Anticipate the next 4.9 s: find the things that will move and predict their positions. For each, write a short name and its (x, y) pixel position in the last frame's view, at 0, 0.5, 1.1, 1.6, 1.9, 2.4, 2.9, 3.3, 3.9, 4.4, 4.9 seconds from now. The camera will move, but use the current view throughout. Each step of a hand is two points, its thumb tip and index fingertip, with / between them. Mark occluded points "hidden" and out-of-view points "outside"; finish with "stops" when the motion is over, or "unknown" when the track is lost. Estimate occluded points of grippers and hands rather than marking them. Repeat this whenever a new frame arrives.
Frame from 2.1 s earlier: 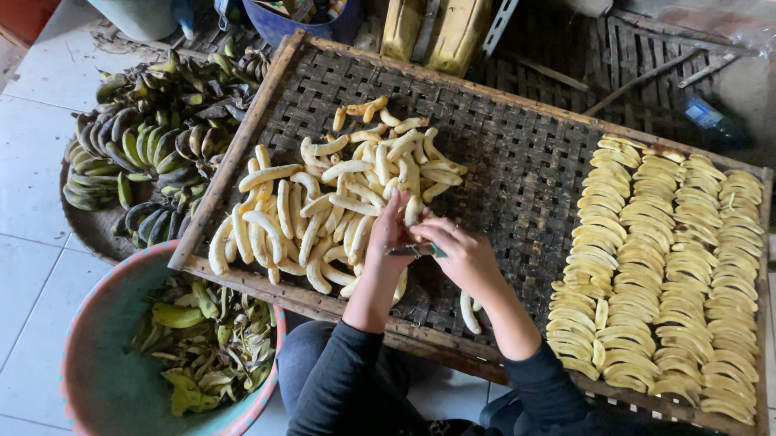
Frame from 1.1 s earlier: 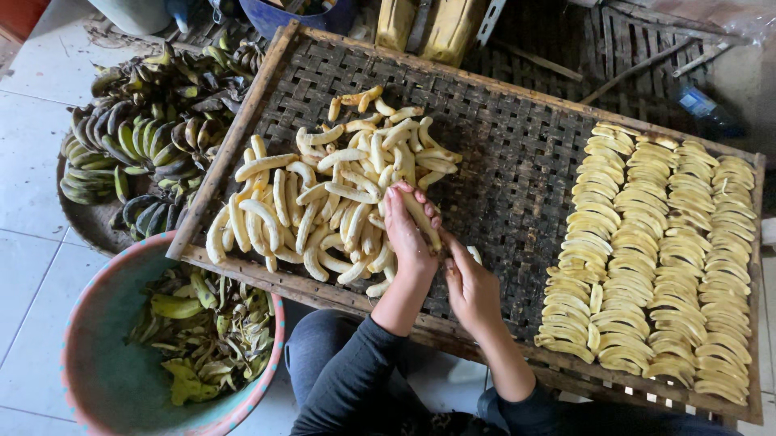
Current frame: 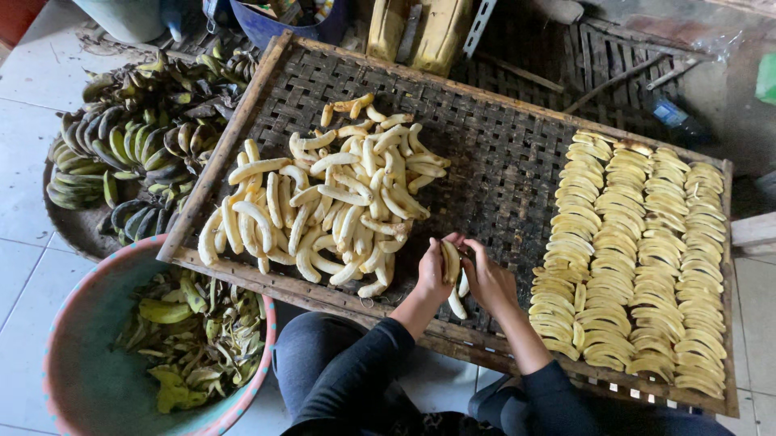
knife with turquoise handle: hidden (407, 217) (365, 182) (450, 195) (453, 226) (435, 264) hidden hidden hidden (412, 196) (387, 182)
peeled banana: (450, 260) (440, 285) stops
peeled banana: hidden hidden (337, 172) (407, 186) (411, 201) (406, 211) (422, 226) (440, 248) (458, 270) (443, 262) (443, 262)
left hand: (432, 230)/(459, 226) (364, 181)/(363, 174) (321, 192)/(315, 189) (395, 172)/(422, 164) (392, 181)/(414, 171) (384, 188)/(399, 176) (408, 198)/(423, 193) (427, 217)/(442, 216) (435, 230)/(466, 230) (362, 193)/(371, 186) (351, 196)/(353, 193)
right hand: (466, 260)/(472, 241) (398, 214)/(406, 200) (346, 195)/(362, 197) (426, 209)/(424, 206) (435, 239)/(435, 231) (445, 276)/(442, 246) (446, 266)/(446, 238) (456, 261)/(453, 233) (469, 265)/(471, 241) (394, 196)/(405, 196) (366, 180)/(380, 173)

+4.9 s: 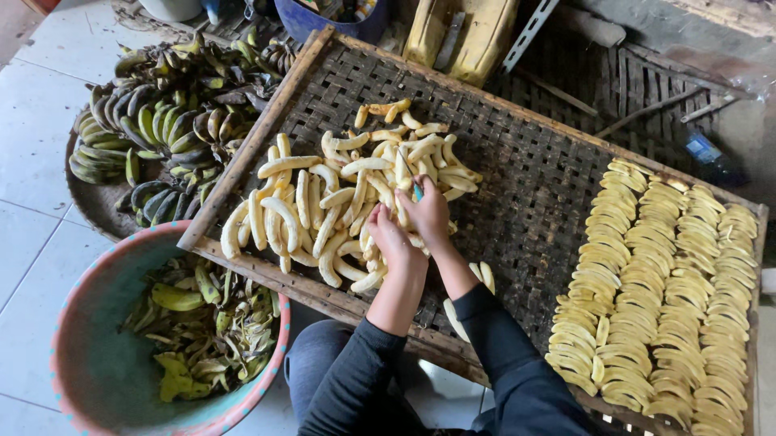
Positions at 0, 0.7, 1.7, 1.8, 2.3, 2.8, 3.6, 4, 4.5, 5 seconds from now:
knife with turquoise handle: (416, 190) (499, 263) (467, 274) (466, 273) (472, 259) (477, 248) (454, 205) (455, 211) (508, 243) (486, 286)
peeled banana: (404, 194) (462, 216) (454, 228) (455, 228) (467, 246) (484, 276) (476, 287) (476, 287) hidden hidden
peeled banana: hidden hidden hidden hidden hidden hidden hidden (445, 222) (481, 233) (465, 241)
left hand: (378, 201)/(379, 197) (452, 185)/(468, 177) (435, 192)/(448, 189) (434, 194)/(448, 189) (456, 214)/(469, 213) (477, 242)/(499, 240) (412, 199)/(413, 197) (431, 198)/(430, 195) (463, 204)/(479, 186) (440, 202)/(455, 189)
right hand: (395, 186)/(409, 180) (480, 258)/(488, 236) (472, 280)/(475, 251) (472, 276)/(474, 248) (480, 264)/(481, 239) (493, 274)/(499, 254) (433, 204)/(443, 206) (430, 223)/(433, 211) (495, 237)/(490, 249) (494, 300)/(497, 269)

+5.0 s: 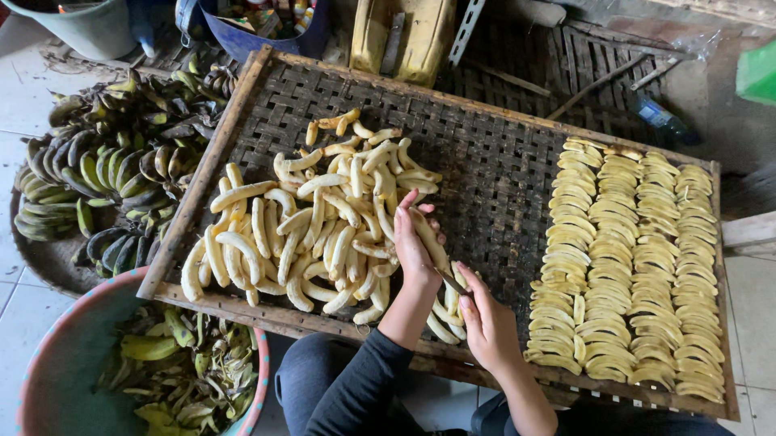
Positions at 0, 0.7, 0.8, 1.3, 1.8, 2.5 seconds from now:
knife with turquoise handle: (455, 285) hidden hidden hidden hidden (443, 217)
peeled banana: (430, 242) (436, 250) (437, 252) (456, 274) (456, 291) (449, 316)
left hand: (399, 208)/(413, 193) (416, 217)/(425, 211) (417, 218)/(429, 211) (443, 232)/(454, 234) (433, 252)/(455, 250) (401, 217)/(399, 215)
right hand: (464, 298)/(463, 267) (458, 287)/(456, 259) (457, 284)/(456, 257) (467, 279)/(465, 252) (471, 270)/(476, 245) (426, 223)/(432, 225)

